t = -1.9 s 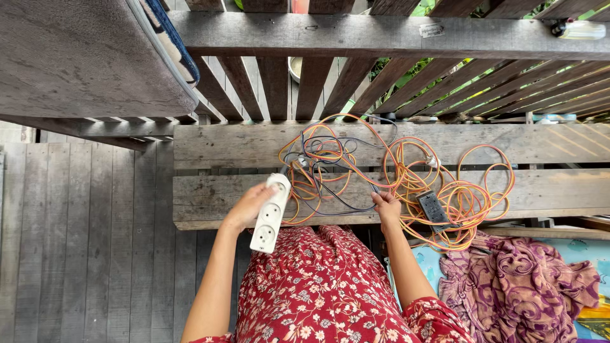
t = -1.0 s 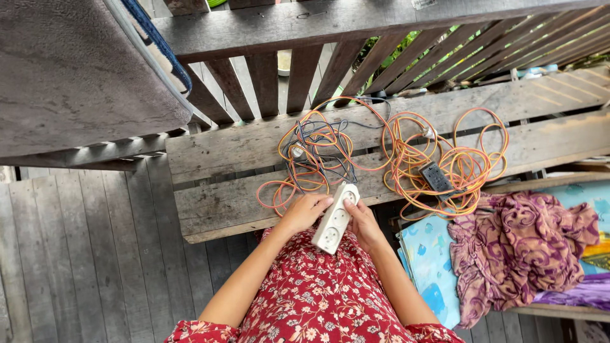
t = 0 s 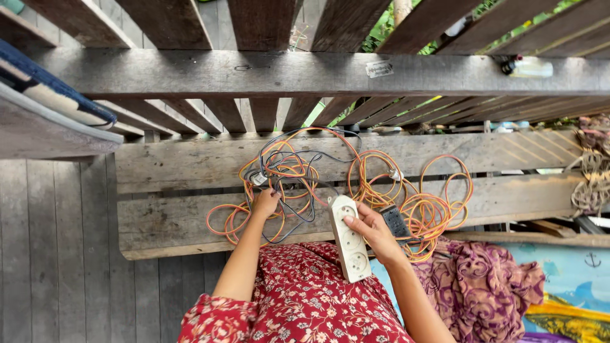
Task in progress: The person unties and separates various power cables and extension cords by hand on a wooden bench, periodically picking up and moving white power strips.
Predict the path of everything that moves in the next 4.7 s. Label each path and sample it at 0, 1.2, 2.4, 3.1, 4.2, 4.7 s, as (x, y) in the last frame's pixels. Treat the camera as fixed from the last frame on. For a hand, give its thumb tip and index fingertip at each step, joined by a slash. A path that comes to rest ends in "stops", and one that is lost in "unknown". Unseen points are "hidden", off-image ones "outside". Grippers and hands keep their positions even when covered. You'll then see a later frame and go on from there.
white three-socket power strip: (350, 238) (298, 229) (185, 213) (247, 233) (281, 251) (284, 240)
tangle of orange and black cables: (284, 179) (266, 192) (265, 202) (259, 190) (273, 191) (277, 188)
left hand: (282, 192)/(279, 194) (278, 270)/(286, 249) (172, 219)/(180, 211) (241, 234)/(248, 225) (258, 191)/(235, 166) (261, 186)/(257, 173)
right hand: (348, 218)/(342, 205) (313, 229)/(318, 223) (294, 243)/(291, 237) (250, 258)/(265, 231) (294, 265)/(297, 249) (299, 257)/(306, 246)

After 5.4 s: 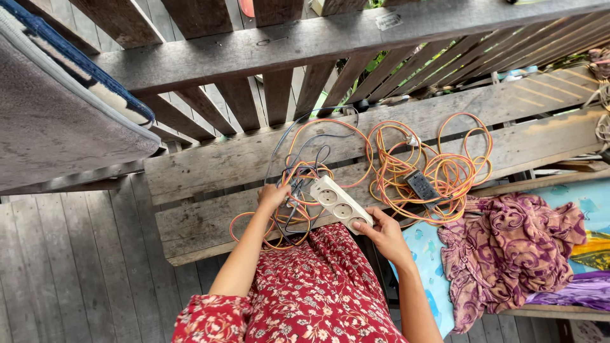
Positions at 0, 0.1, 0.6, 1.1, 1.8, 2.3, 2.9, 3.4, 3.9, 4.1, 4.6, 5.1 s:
white three-socket power strip: (341, 205) (343, 208) (349, 204) (362, 192) (336, 180) (349, 180) (335, 169) (300, 154) (283, 152) (307, 160) (338, 165) (383, 133)
tangle of orange and black cables: (300, 186) (299, 185) (306, 176) (312, 153) (327, 156) (330, 153) (334, 154) (336, 156) (332, 162) (332, 157) (325, 156) (310, 165)
left hand: (291, 189)/(282, 193) (286, 182)/(287, 190) (292, 178)/(291, 186) (302, 151)/(302, 158) (352, 173)/(346, 172) (356, 165)/(352, 166) (326, 175)/(306, 174) (288, 151)/(284, 150) (261, 150)/(255, 140) (287, 160)/(283, 146) (330, 153)/(327, 144) (339, 195)/(329, 190)
right hand: (355, 225)/(357, 217) (356, 228)/(358, 219) (362, 225)/(362, 217) (382, 203)/(382, 190) (359, 190)/(354, 186) (368, 185)/(364, 183) (360, 180)/(352, 173) (372, 158)/(363, 159) (367, 173)/(366, 180) (373, 160)/(387, 151) (368, 193)/(359, 162) (402, 156)/(395, 133)

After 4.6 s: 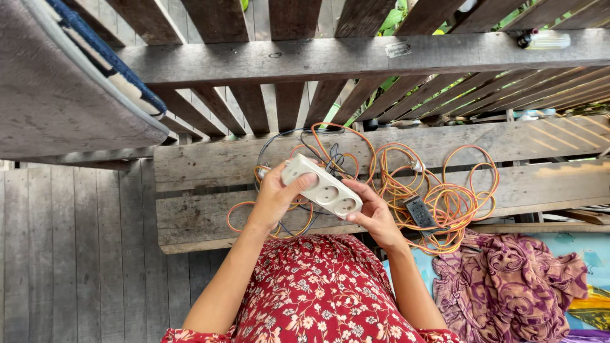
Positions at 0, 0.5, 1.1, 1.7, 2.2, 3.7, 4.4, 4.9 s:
white three-socket power strip: (322, 187) (368, 162) (352, 181) (341, 166) (326, 178) (320, 164) (395, 118) (441, 110)
left hand: (313, 175)/(314, 165) (328, 212)/(319, 206) (312, 173)/(312, 176) (327, 184)/(326, 184) (323, 185)/(318, 173) (313, 170)/(310, 151) (349, 200)/(346, 169) (302, 194)/(303, 188)
right hand: (348, 217)/(345, 185) (383, 187)/(380, 163) (366, 189)/(365, 178) (358, 178)/(352, 172) (355, 179)/(347, 178) (343, 205)/(336, 179) (395, 166)/(391, 143) (430, 148)/(429, 139)

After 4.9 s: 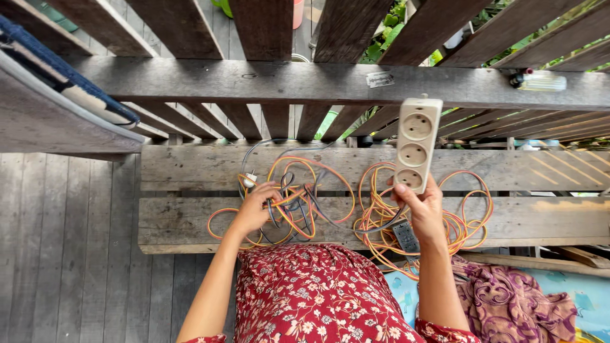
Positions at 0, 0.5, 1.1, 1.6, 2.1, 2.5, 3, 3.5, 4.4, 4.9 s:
white three-socket power strip: (416, 146) (518, 157) (328, 183) (320, 216) (308, 199) (266, 192) (288, 196) (327, 166) (544, 179) (481, 144)
tangle of orange and black cables: (289, 196) (272, 197) (277, 204) (280, 198) (283, 193) (280, 199) (280, 199) (280, 199) (278, 194) (280, 192)
left hand: (275, 209)/(276, 203) (254, 197)/(253, 194) (263, 210)/(272, 209) (277, 195)/(285, 193) (289, 189)/(290, 175) (259, 187)/(249, 180) (282, 198)/(277, 183) (282, 171)/(282, 157) (220, 170)/(223, 166) (217, 188)/(225, 188)
right hand: (399, 184)/(401, 173) (472, 188)/(486, 178) (351, 196)/(347, 178) (344, 213)/(331, 201) (327, 208)/(319, 200) (325, 189)/(325, 170) (301, 216)/(300, 180) (315, 204)/(324, 166) (518, 202)/(516, 173) (442, 182)/(455, 159)

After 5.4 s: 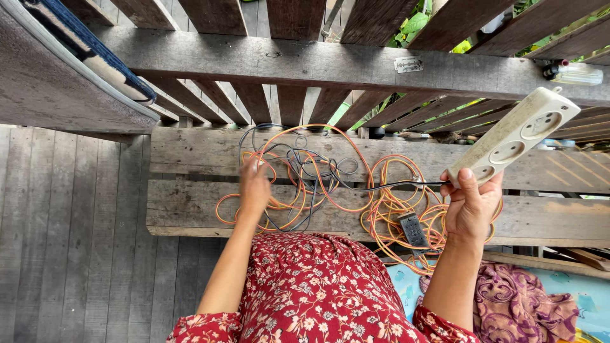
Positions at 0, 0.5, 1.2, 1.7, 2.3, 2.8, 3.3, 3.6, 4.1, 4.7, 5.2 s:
white three-socket power strip: (512, 139) (589, 190) (407, 165) (368, 187) (344, 224) (297, 221) (284, 208) (263, 202) (198, 185) (258, 190) (349, 211)
tangle of orange and black cables: (291, 179) (295, 178) (294, 180) (285, 195) (284, 194) (277, 189) (274, 185) (264, 188) (272, 194) (273, 185) (273, 185)
left hand: (263, 180)/(264, 167) (319, 175)/(318, 174) (311, 190)/(314, 185) (236, 190)/(239, 167) (253, 208)/(257, 184) (242, 213)/(245, 203) (259, 219)/(250, 213) (255, 206)/(257, 200) (170, 186)/(183, 187) (251, 182)/(262, 168) (267, 196)/(265, 199)
right hand: (465, 171)/(485, 151) (553, 223)/(545, 205) (400, 199)/(410, 181) (366, 217)/(373, 199) (355, 227)/(354, 222) (312, 225)/(305, 218) (300, 216)/(293, 206) (283, 212)/(277, 197) (308, 206)/(309, 204) (246, 220)/(275, 174) (333, 221)/(348, 196)

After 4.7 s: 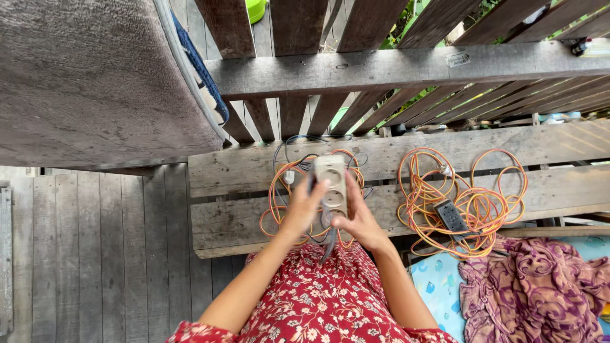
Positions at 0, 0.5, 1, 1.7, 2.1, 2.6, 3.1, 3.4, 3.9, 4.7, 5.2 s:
white three-socket power strip: (332, 189) (420, 194) (437, 199) (344, 195) (338, 200) (327, 195) (313, 190) (309, 187) (189, 169) (194, 187) (295, 176)
tangle of orange and black cables: (313, 191) (313, 191) (317, 188) (313, 184) (314, 175) (321, 180) (318, 183) (320, 185) stops
left hand: (326, 182)/(326, 169) (314, 200)/(309, 204) (304, 179)/(305, 159) (316, 166)/(307, 170) (311, 161)/(312, 170) (315, 188)/(321, 167) (316, 198)/(309, 179) (310, 194)/(303, 182) (153, 168)/(153, 157) (165, 187)/(155, 183) (296, 174)/(290, 163)
right hand: (333, 217)/(343, 171) (410, 204)/(412, 182) (426, 206)/(430, 186) (346, 215)/(349, 178) (339, 215)/(344, 193) (329, 210)/(329, 189) (329, 210)/(326, 195) (331, 193)/(327, 188) (358, 191)/(354, 192) (363, 189)/(360, 175) (335, 204)/(332, 189)

